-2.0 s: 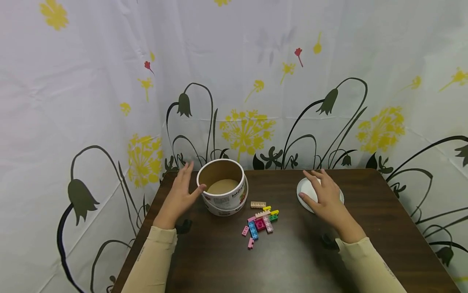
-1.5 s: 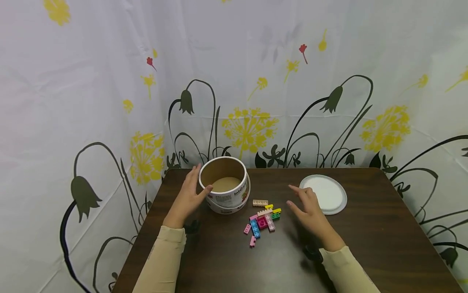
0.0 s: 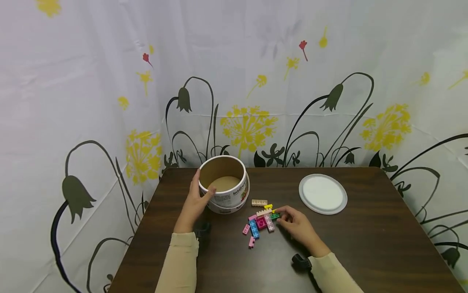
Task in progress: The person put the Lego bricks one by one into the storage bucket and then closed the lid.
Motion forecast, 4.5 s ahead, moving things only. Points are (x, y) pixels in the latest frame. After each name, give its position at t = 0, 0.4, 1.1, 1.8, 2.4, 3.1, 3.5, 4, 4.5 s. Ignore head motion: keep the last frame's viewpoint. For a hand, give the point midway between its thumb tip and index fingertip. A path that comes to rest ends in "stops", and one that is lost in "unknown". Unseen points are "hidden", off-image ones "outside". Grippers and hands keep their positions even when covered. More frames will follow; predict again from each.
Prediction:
green Lego brick: (275, 216) (275, 216) (274, 217) (276, 213) (269, 192) (232, 153) (225, 156) hidden hidden
right hand: (266, 214) (266, 215) (267, 217) (269, 211) (261, 192) (226, 154) (218, 156) stops

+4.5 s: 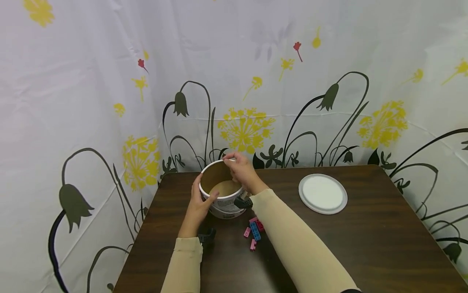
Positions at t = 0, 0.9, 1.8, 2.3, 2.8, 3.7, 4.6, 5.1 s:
yellow Lego brick: (275, 213) (275, 213) (275, 213) (275, 213) (276, 212) (279, 205) (279, 192) (264, 172)
right hand: (215, 159) (229, 167) (275, 198) (272, 205) (267, 210) (269, 206) (272, 193) (256, 168)

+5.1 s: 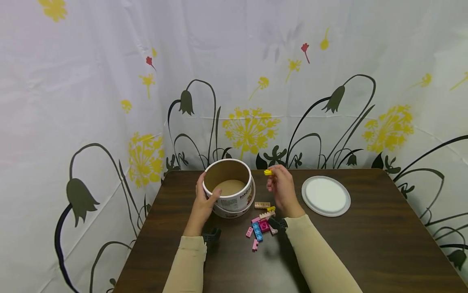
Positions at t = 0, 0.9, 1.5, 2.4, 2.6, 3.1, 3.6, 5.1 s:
yellow Lego brick: (268, 173) (234, 156) (232, 164) hidden hidden hidden hidden hidden
right hand: (261, 168) (225, 152) (225, 151) (225, 153) (222, 157) (236, 168) (263, 177) (263, 213)

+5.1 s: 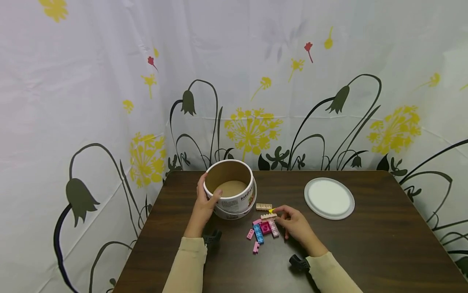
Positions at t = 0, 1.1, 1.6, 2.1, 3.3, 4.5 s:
long cream Lego brick: (268, 216) (269, 213) (272, 211) (271, 209) (230, 163) hidden
right hand: (265, 214) (264, 213) (267, 210) (267, 203) (225, 159) (225, 156)

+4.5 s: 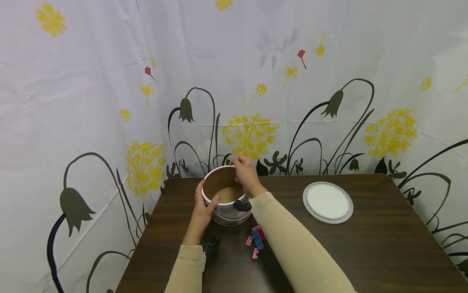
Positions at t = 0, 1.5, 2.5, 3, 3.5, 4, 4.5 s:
right hand: (223, 161) (250, 163) (278, 201) (266, 209) (262, 212) (262, 216) (265, 213)

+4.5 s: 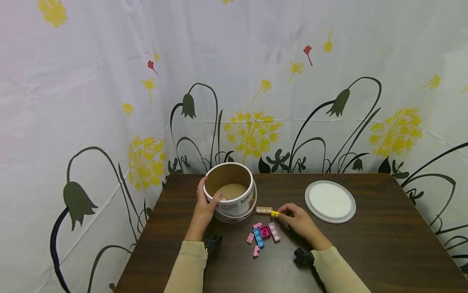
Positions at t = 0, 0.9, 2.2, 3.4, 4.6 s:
yellow Lego brick: (275, 213) (287, 209) (225, 163) hidden hidden
right hand: (269, 213) (271, 207) (220, 157) (221, 157) (221, 169)

